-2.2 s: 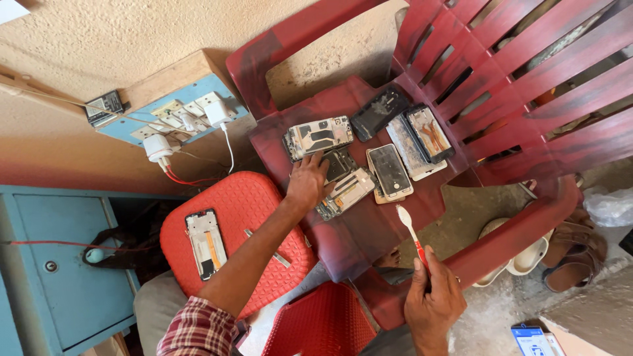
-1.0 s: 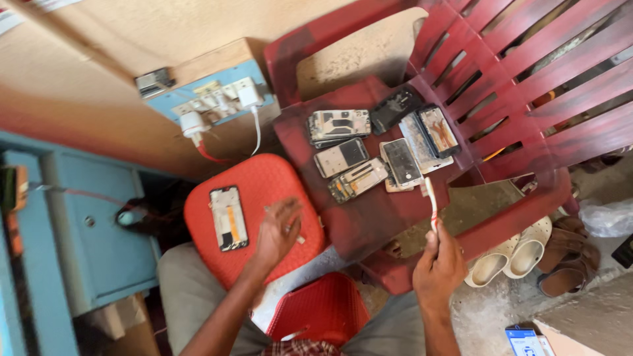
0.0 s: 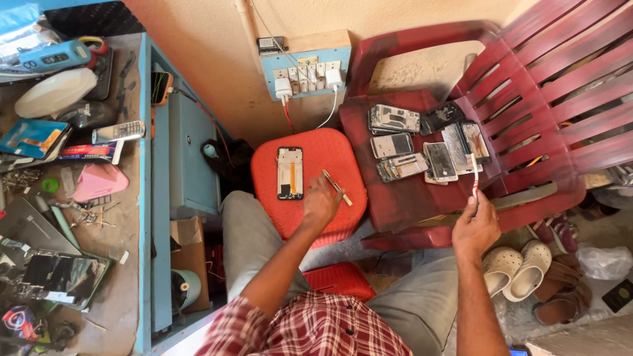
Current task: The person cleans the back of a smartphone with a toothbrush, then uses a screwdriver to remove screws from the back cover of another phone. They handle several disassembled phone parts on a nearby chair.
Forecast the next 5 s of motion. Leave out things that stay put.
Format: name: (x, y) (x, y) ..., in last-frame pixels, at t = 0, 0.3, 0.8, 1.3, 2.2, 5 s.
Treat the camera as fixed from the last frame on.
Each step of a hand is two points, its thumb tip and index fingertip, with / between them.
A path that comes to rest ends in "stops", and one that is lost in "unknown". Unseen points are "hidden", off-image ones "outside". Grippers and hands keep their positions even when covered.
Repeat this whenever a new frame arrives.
white and red toothbrush: (476, 176) (469, 178) (450, 176) (336, 194) (322, 189) (322, 189)
left hand: (343, 193)/(323, 180) (323, 187)/(308, 171) (312, 213)/(302, 205) (310, 244)/(302, 228) (306, 232)/(297, 221) unknown
right hand: (472, 197)/(477, 191) (468, 197)/(472, 190) (448, 197)/(450, 187) (344, 209)/(345, 203) (359, 220)/(362, 202) outside

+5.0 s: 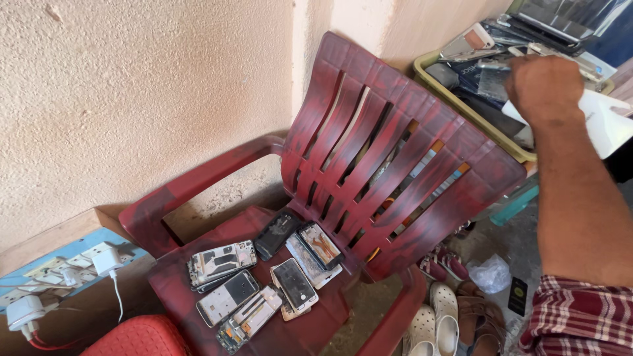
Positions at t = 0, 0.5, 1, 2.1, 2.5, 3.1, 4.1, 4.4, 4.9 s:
white smartphone with exposed back: (514, 74) (543, 45) (565, 47) outside outside outside outside outside outside
phone back cover, white outside and grey inside: (598, 121) (575, 111) (598, 145) outside outside outside outside outside outside
right hand: (516, 77)/(520, 76) (580, 50)/(592, 41) (612, 69)/(622, 53) outside outside outside outside outside outside

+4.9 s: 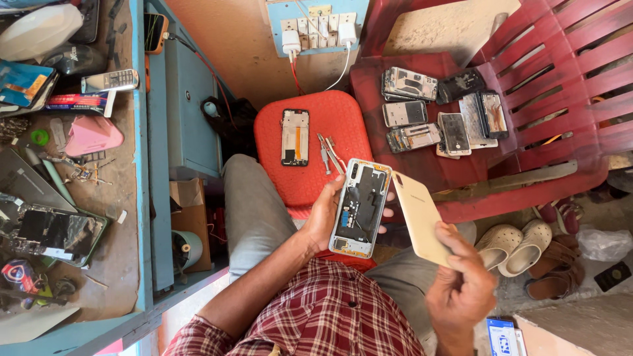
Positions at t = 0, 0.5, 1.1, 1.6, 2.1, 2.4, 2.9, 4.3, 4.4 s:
white smartphone with exposed back: (360, 208) (360, 210) (361, 211) (361, 211) (359, 210) (345, 209) (331, 191) (272, 170) (273, 170)
phone back cover, white outside and grey inside: (422, 220) (467, 218) (467, 220) (466, 220) (467, 223) (445, 222) (414, 213) (344, 136) (342, 137)
small blue circuit board: (345, 218) (342, 220) (343, 222) (343, 223) (342, 222) (330, 220) (318, 203) (263, 185) (264, 187)
left hand: (340, 173)/(382, 178) (342, 174)/(383, 178) (342, 175)/(384, 178) (342, 176)/(383, 178) (339, 176)/(381, 179) (323, 174)/(367, 177) (301, 158)/(347, 160) (236, 146)/(281, 137) (237, 147)/(282, 137)
right hand: (445, 256)/(460, 256) (489, 261)/(506, 267) (491, 262)/(504, 270) (492, 263)/(505, 271) (491, 261)/(507, 270) (482, 241)/(507, 229) (455, 220)/(472, 202) (356, 159)/(361, 147) (344, 160)/(347, 151)

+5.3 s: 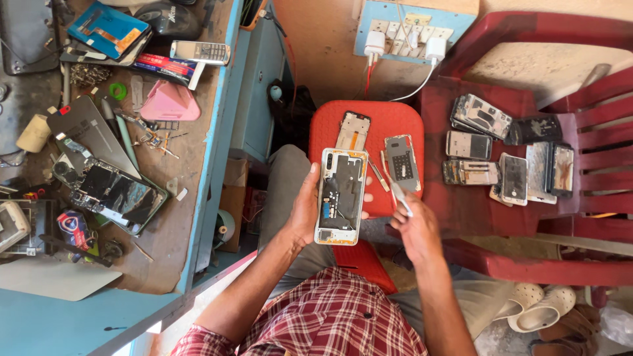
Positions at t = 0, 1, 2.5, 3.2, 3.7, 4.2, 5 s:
white smartphone with exposed back: (341, 197) (354, 222) (362, 201) (361, 197) (329, 189) (309, 186) (357, 219)
small silver-blue screwdriver: (401, 196) (393, 223) (396, 198) (385, 222) (402, 198) (374, 189) (412, 223)
small blue circuit board: (326, 210) (342, 235) (373, 230) hidden hidden hidden hidden
left hand: (314, 164)/(359, 165) (334, 191)/(373, 197) (343, 169)/(383, 175) (338, 166)/(379, 167) (302, 164)/(342, 158) (281, 163)/(318, 154) (334, 188)/(374, 193)
right hand: (406, 199)/(397, 191) (385, 222)/(390, 211) (399, 207)/(399, 195) (373, 229)/(391, 227) (391, 200)/(401, 201) (372, 191)/(380, 188) (403, 218)/(407, 210)

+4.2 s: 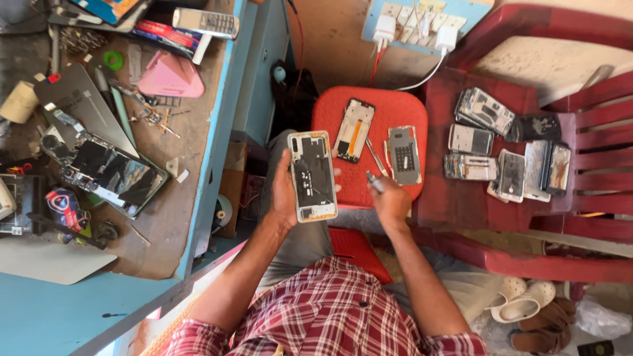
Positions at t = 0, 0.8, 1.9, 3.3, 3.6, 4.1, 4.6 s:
white smartphone with exposed back: (313, 177) (359, 213) (312, 195) (326, 201) stops
small silver-blue screwdriver: (375, 183) (419, 220) (378, 182) (427, 196) (427, 196) (424, 196) (369, 184)
small blue circuit board: hidden hidden (371, 179) (397, 183) (396, 184) (394, 185) (383, 185)
left hand: (285, 151)/(323, 144) (339, 181)/(378, 188) (285, 167)/(325, 162) (301, 171)/(344, 170) stops
right hand: (372, 185)/(380, 183) (410, 216)/(415, 208) (373, 185)/(380, 179) (409, 188)/(403, 186) (407, 189)/(402, 187) (405, 188)/(401, 189) (367, 187)/(371, 187)

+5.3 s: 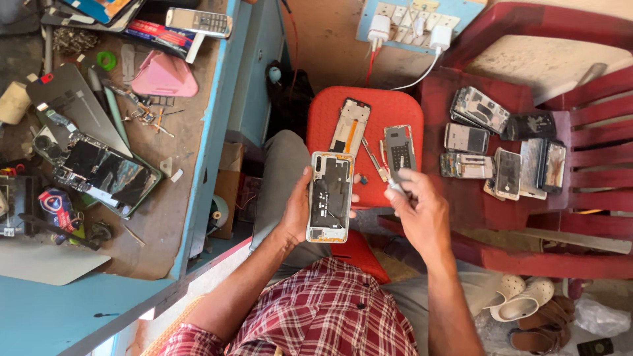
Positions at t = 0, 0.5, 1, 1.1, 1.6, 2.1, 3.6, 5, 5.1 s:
white smartphone with exposed back: (330, 197) (340, 205) stops
small silver-blue screwdriver: (396, 187) (376, 200) (363, 196) (363, 198) (370, 201) stops
left hand: (307, 166)/(347, 166) (320, 175)/(358, 183) (326, 180)/(359, 188) stops
right hand: (390, 193)/(399, 178) (367, 201)/(371, 190) (363, 197)/(375, 204) (361, 201)/(370, 197) (367, 202)/(370, 184) (364, 208)/(370, 191) (369, 205)/(368, 197) stops

